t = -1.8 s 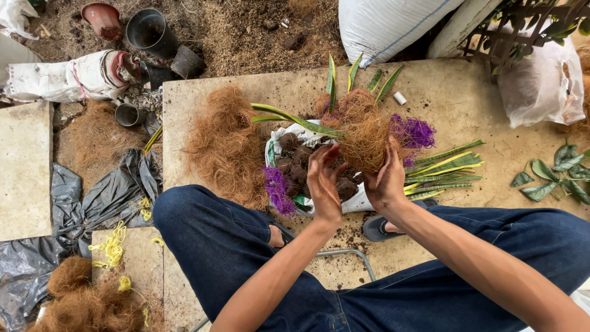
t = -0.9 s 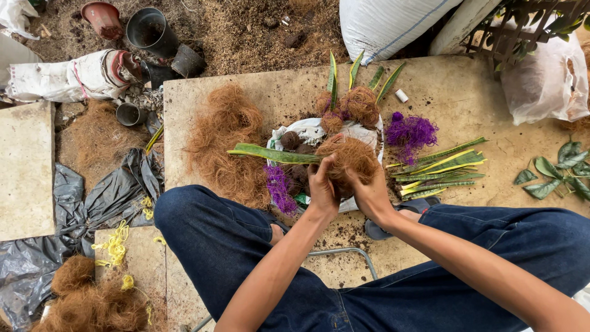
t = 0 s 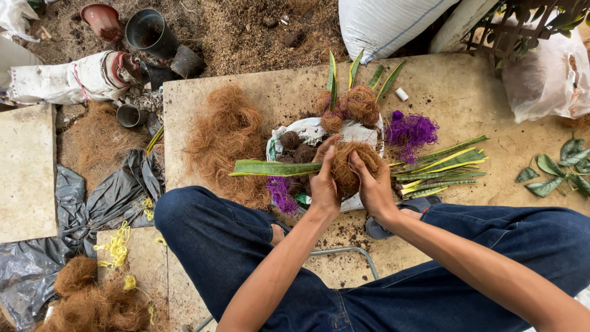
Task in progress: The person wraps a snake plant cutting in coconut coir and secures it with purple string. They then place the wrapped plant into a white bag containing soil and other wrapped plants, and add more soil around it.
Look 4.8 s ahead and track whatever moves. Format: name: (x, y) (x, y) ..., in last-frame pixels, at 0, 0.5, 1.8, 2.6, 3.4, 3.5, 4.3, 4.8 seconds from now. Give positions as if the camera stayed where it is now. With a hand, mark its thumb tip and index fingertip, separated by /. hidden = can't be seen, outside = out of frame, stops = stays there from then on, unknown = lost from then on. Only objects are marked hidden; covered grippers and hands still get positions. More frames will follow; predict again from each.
left hand: (333, 151)/(336, 139) (342, 155)/(350, 157) (338, 150)/(337, 142) (347, 152)/(348, 134) (316, 150)/(340, 139) (335, 148)/(346, 134) (328, 148)/(346, 143) (338, 150)/(347, 141)
right hand: (354, 155)/(348, 149) (337, 166)/(343, 156) (350, 150)/(339, 139) (386, 136)/(370, 140) (354, 162)/(353, 136) (373, 146)/(363, 133) (360, 213)/(374, 136) (338, 199)/(355, 124)

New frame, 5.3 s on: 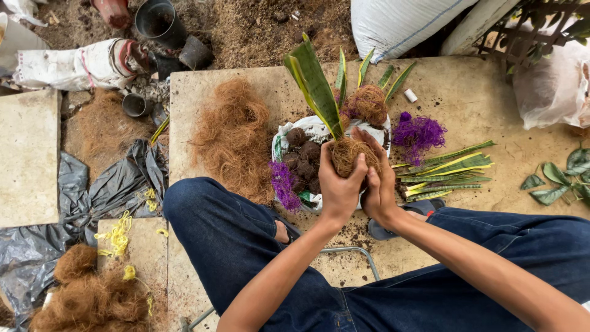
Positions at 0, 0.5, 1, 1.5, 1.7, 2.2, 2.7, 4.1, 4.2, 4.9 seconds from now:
coir-wrapped snake plant cutting: (351, 157) (357, 154) (357, 159) (354, 165) (351, 166) (346, 165) (356, 162) (361, 159) (370, 159) (357, 163)
left hand: (364, 158)/(352, 147) (362, 151)/(350, 134) (360, 151)/(352, 135) (330, 150)/(353, 150) (331, 148)/(354, 146) (324, 146)/(351, 149) (336, 141)/(359, 140) (376, 159)/(360, 146) (369, 158)/(369, 150) (345, 149)/(352, 144)
right hand: (371, 164)/(368, 134) (380, 143)/(368, 125) (359, 163)/(363, 144) (358, 171)/(354, 158) (356, 173)/(352, 164) (351, 174)/(348, 166) (379, 146)/(370, 150) (384, 137)/(358, 142) (384, 140)/(357, 145) (367, 145)/(348, 144)

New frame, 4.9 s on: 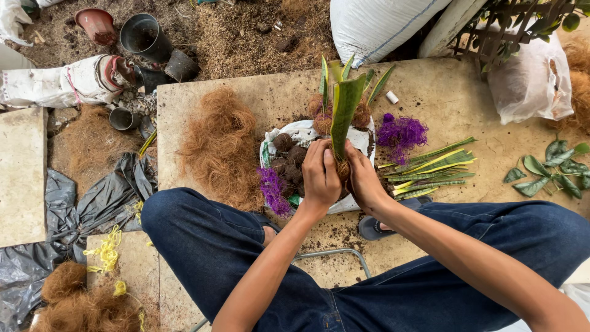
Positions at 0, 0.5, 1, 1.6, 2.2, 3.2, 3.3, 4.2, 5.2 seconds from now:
coir-wrapped snake plant cutting: (342, 164) (345, 164) (353, 165) (354, 169) (349, 172) (344, 152) (344, 150) (328, 149) (325, 149)
left hand: (328, 151)/(336, 146) (335, 145)/(344, 144) (347, 150)/(354, 149) (343, 156)/(346, 158) (339, 152)/(350, 156) (333, 130)/(343, 129) (335, 126)/(346, 124) (323, 145)/(318, 133) (331, 166)/(331, 163)
right hand: (351, 146)/(334, 147) (361, 142)/(341, 149) (362, 149)/(346, 151) (360, 145)/(343, 155) (354, 154)/(344, 155) (356, 128)/(340, 142) (350, 121)/(352, 130) (331, 147)/(332, 140) (336, 160)/(343, 166)

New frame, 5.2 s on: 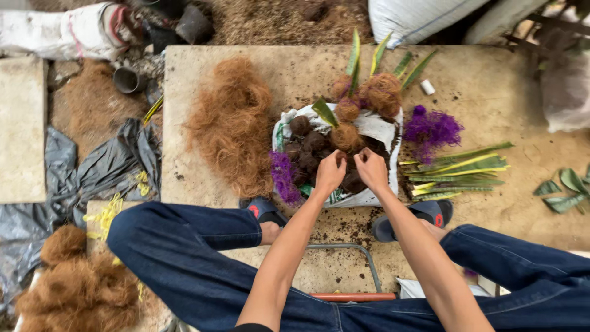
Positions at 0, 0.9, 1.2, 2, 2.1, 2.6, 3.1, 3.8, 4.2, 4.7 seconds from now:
tangle of purple string: (431, 132) (431, 132) (431, 132) (419, 138) (415, 135) (399, 134) (353, 142) (344, 127) (313, 121) (341, 136)
left hand: (348, 155)/(348, 152) (344, 201)/(350, 176) (354, 181)/(352, 174) (403, 130)/(398, 130) (393, 128)/(389, 129) (404, 126)/(402, 125) (314, 123)/(322, 122) (331, 119)/(341, 117) (305, 101)/(318, 108) (345, 133)/(351, 137)
right hand: (354, 149)/(360, 156) (359, 171)/(360, 170) (409, 142)/(433, 143) (402, 145)/(391, 150) (410, 137)/(394, 150) (393, 131)/(395, 128) (405, 137)/(400, 131) (414, 123)/(409, 109) (426, 117)/(429, 106) (431, 114)/(435, 102)

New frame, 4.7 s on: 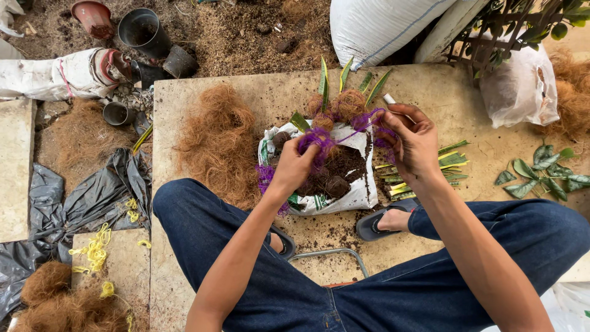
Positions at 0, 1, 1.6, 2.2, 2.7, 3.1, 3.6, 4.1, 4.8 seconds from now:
tangle of purple string: (316, 142) (278, 131) (303, 141) (308, 144) (319, 148) (322, 149) (302, 142) (287, 130) (293, 139)
left hand: (321, 142)/(327, 146) (275, 117)/(284, 129) (314, 146)/(314, 150) (320, 146)/(326, 157) (331, 149)/(337, 154) (334, 151)/(339, 153) (310, 134)/(316, 149) (294, 129)/(298, 134) (296, 143)/(297, 151)
right hand: (390, 117)/(392, 108) (375, 135)/(377, 122) (403, 114)/(403, 108) (345, 153)/(350, 139) (344, 161)/(343, 149) (346, 165)/(345, 157) (368, 142)/(358, 146) (399, 119)/(395, 126) (452, 92)/(442, 101)

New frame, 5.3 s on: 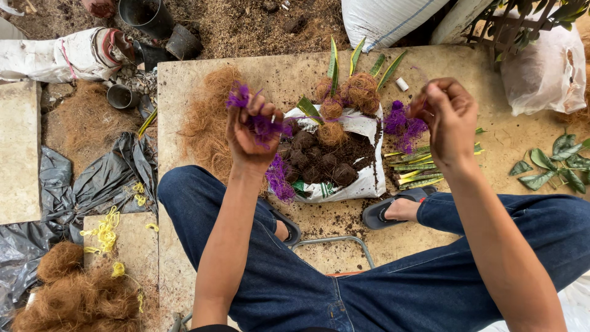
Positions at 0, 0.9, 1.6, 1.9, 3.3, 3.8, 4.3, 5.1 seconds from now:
tangle of purple string: (256, 115) (307, 137) (324, 136) (319, 133) (318, 130) (305, 122) (284, 113) (311, 135)
left hand: (232, 98)/(244, 111) (302, 118)/(317, 124) (333, 144)/(337, 143) (331, 138)/(333, 145) (329, 134)/(331, 142) (315, 124)/(317, 134) (293, 111)/(297, 128) (310, 125)/(320, 141)
right hand: (431, 86)/(427, 93) (343, 157)/(339, 148) (350, 155)/(353, 119) (363, 144)/(358, 139) (357, 150)/(376, 104) (372, 136)/(369, 135) (426, 96)/(423, 102) (335, 166)/(332, 155)

